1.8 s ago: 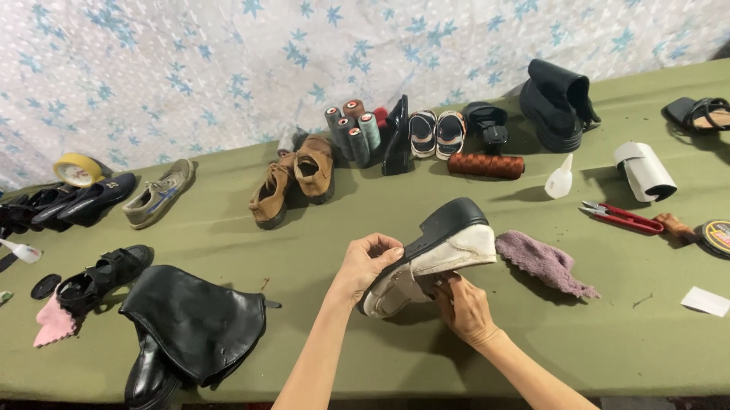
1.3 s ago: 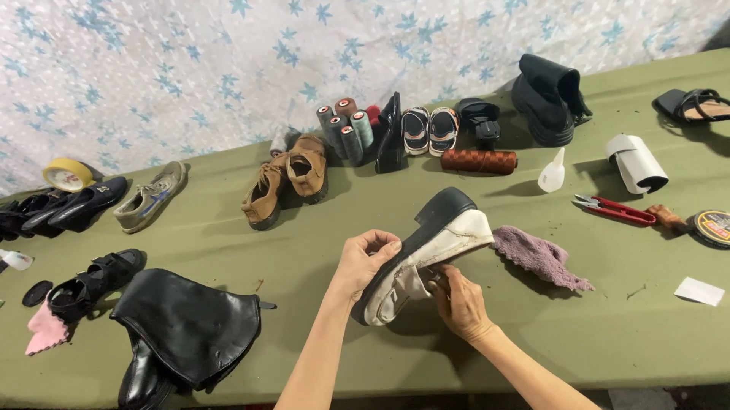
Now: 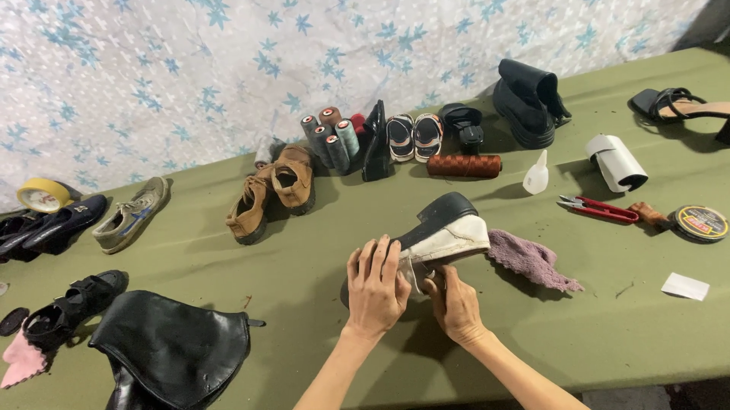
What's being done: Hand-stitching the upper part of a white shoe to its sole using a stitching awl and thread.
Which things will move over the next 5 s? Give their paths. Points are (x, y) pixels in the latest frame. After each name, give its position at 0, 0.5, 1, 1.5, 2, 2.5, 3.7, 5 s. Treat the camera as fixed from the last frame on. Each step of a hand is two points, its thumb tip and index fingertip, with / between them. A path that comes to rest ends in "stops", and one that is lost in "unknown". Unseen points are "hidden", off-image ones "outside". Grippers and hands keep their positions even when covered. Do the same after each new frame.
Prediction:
white loafer with black sole: (420, 253) (416, 247) (414, 249) (419, 248) (401, 248) stops
stitching awl with wooden handle: (433, 277) (430, 275) (430, 276) (431, 267) (404, 244) stops
left hand: (399, 272)/(398, 243) (417, 280)/(390, 247) (398, 260)/(391, 246) (405, 242)/(403, 231) (388, 237)/(389, 232) stops
right hand: (428, 282)/(435, 268) (429, 283)/(433, 268) (429, 284)/(433, 269) (428, 278)/(433, 261) (408, 250)/(414, 245) (408, 247)/(412, 244) (413, 244)/(419, 248) (426, 254)/(422, 250)

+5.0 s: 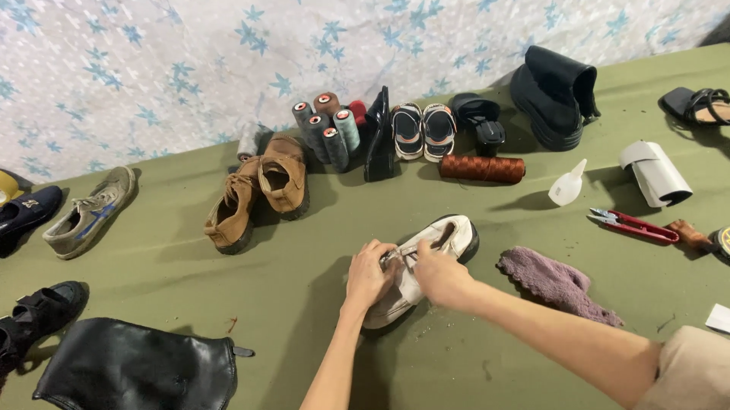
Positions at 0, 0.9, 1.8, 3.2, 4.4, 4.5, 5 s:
white loafer with black sole: (412, 269) (411, 267) (427, 268) (425, 276) (432, 271) (432, 270) (404, 251)
stitching awl with wooden handle: (415, 259) (405, 260) (440, 293) (439, 298) (447, 296) (447, 290) (407, 246)
left hand: (396, 261)/(396, 253) (398, 261)/(397, 252) (414, 278)/(405, 262) (402, 307)/(403, 297) (430, 273)/(414, 264) (434, 272)/(416, 257) (396, 244)/(386, 238)
right hand: (438, 276)/(432, 269) (426, 280)/(419, 266) (435, 304)/(447, 285) (441, 304)/(441, 293) (453, 311)/(447, 296) (451, 304)/(451, 291) (415, 259)/(414, 250)

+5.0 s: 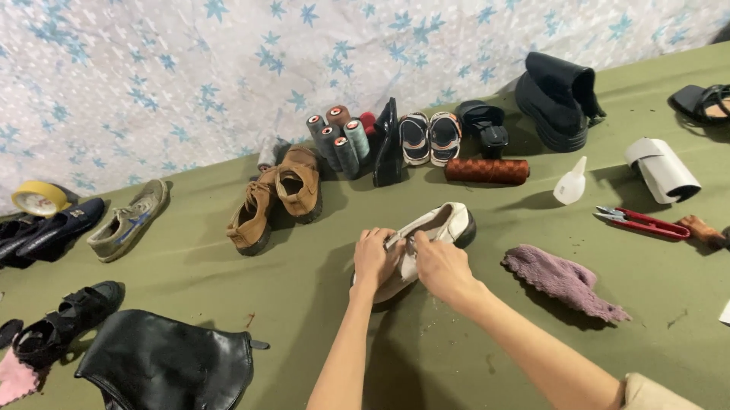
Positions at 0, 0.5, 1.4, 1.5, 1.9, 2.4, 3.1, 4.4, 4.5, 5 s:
white loafer with black sole: (412, 251) (411, 247) (413, 247) (411, 246) (413, 251) (431, 263) (430, 271) (426, 280) stops
stitching awl with wooden handle: (414, 245) (412, 244) (407, 247) (409, 243) (425, 254) (441, 282) (437, 294) (429, 300) stops
left hand: (403, 243)/(395, 239) (402, 243)/(399, 236) (402, 248)/(400, 236) (401, 245)/(398, 237) (394, 235)/(400, 232) (413, 255)/(411, 242) (396, 255)/(399, 261) (391, 270)/(388, 278) (392, 269)/(390, 277) (391, 263)/(385, 273)
right hand: (422, 257)/(421, 249) (422, 257)/(421, 247) (420, 262)/(417, 246) (423, 260)/(419, 243) (430, 266)/(429, 252) (439, 294)/(448, 279) (438, 306)/(443, 283) (432, 309)/(435, 308) stops

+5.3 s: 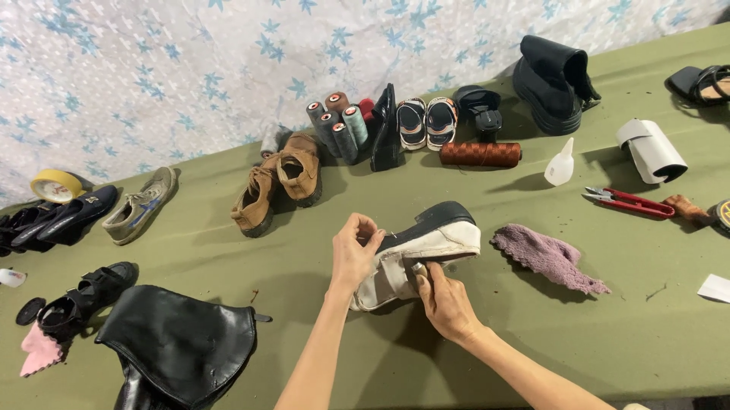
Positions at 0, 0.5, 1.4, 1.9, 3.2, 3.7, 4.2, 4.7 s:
white loafer with black sole: (414, 255) (405, 260) (407, 261) (406, 260) (399, 256) stops
left hand: (382, 232)/(375, 234) (364, 234)/(381, 239) (380, 242)/(388, 240) (398, 265)/(388, 239) (387, 253)/(382, 234) (390, 257)/(383, 227) (386, 222)/(383, 226) (385, 235)/(395, 230)
right hand: (423, 280)/(426, 281) (416, 284)/(422, 284) (419, 279)/(425, 280) (418, 281)/(423, 280) (412, 282)/(417, 267) stops

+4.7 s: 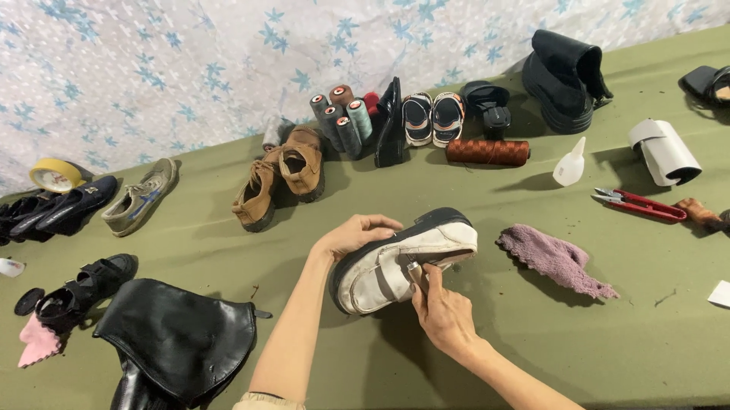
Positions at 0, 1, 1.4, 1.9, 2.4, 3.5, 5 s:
left hand: (392, 234)/(402, 230) (389, 228)/(383, 235) (381, 222)/(388, 221) (360, 213)/(363, 204) (382, 221)/(385, 220) (390, 254)/(382, 229) (390, 254)/(382, 229)
right hand: (416, 288)/(426, 270) (417, 288)/(425, 272) (416, 288)/(425, 270) (416, 288)/(424, 270) (418, 291)/(424, 272) (416, 282)/(411, 260) (420, 292)/(420, 260)

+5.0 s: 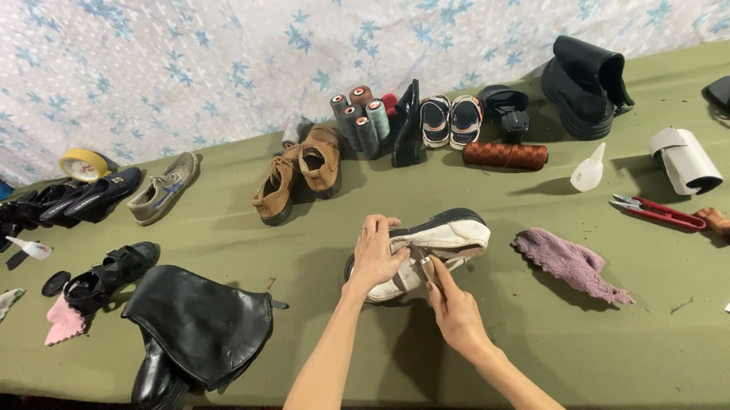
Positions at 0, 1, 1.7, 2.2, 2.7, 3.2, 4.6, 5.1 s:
white loafer with black sole: (417, 254) (418, 253) (418, 253) (414, 254) (416, 253) (426, 257) (436, 254) (435, 240)
stitching awl with wooden handle: (430, 270) (433, 269) (434, 269) (435, 271) (433, 264) (442, 268) (456, 272) (468, 266)
left hand: (404, 251)/(397, 227) (407, 251)/(395, 222) (406, 250)/(390, 220) (403, 247)/(388, 221) (404, 241)/(397, 235) (411, 237)/(406, 241) (418, 233)/(415, 243) (410, 227)/(408, 231)
right hand: (433, 289)/(433, 258) (431, 291)/(435, 258) (435, 292)/(436, 257) (439, 282)/(437, 259) (437, 282)/(433, 259) (444, 272)/(441, 286) (462, 290)/(457, 257) (477, 274)/(462, 254)

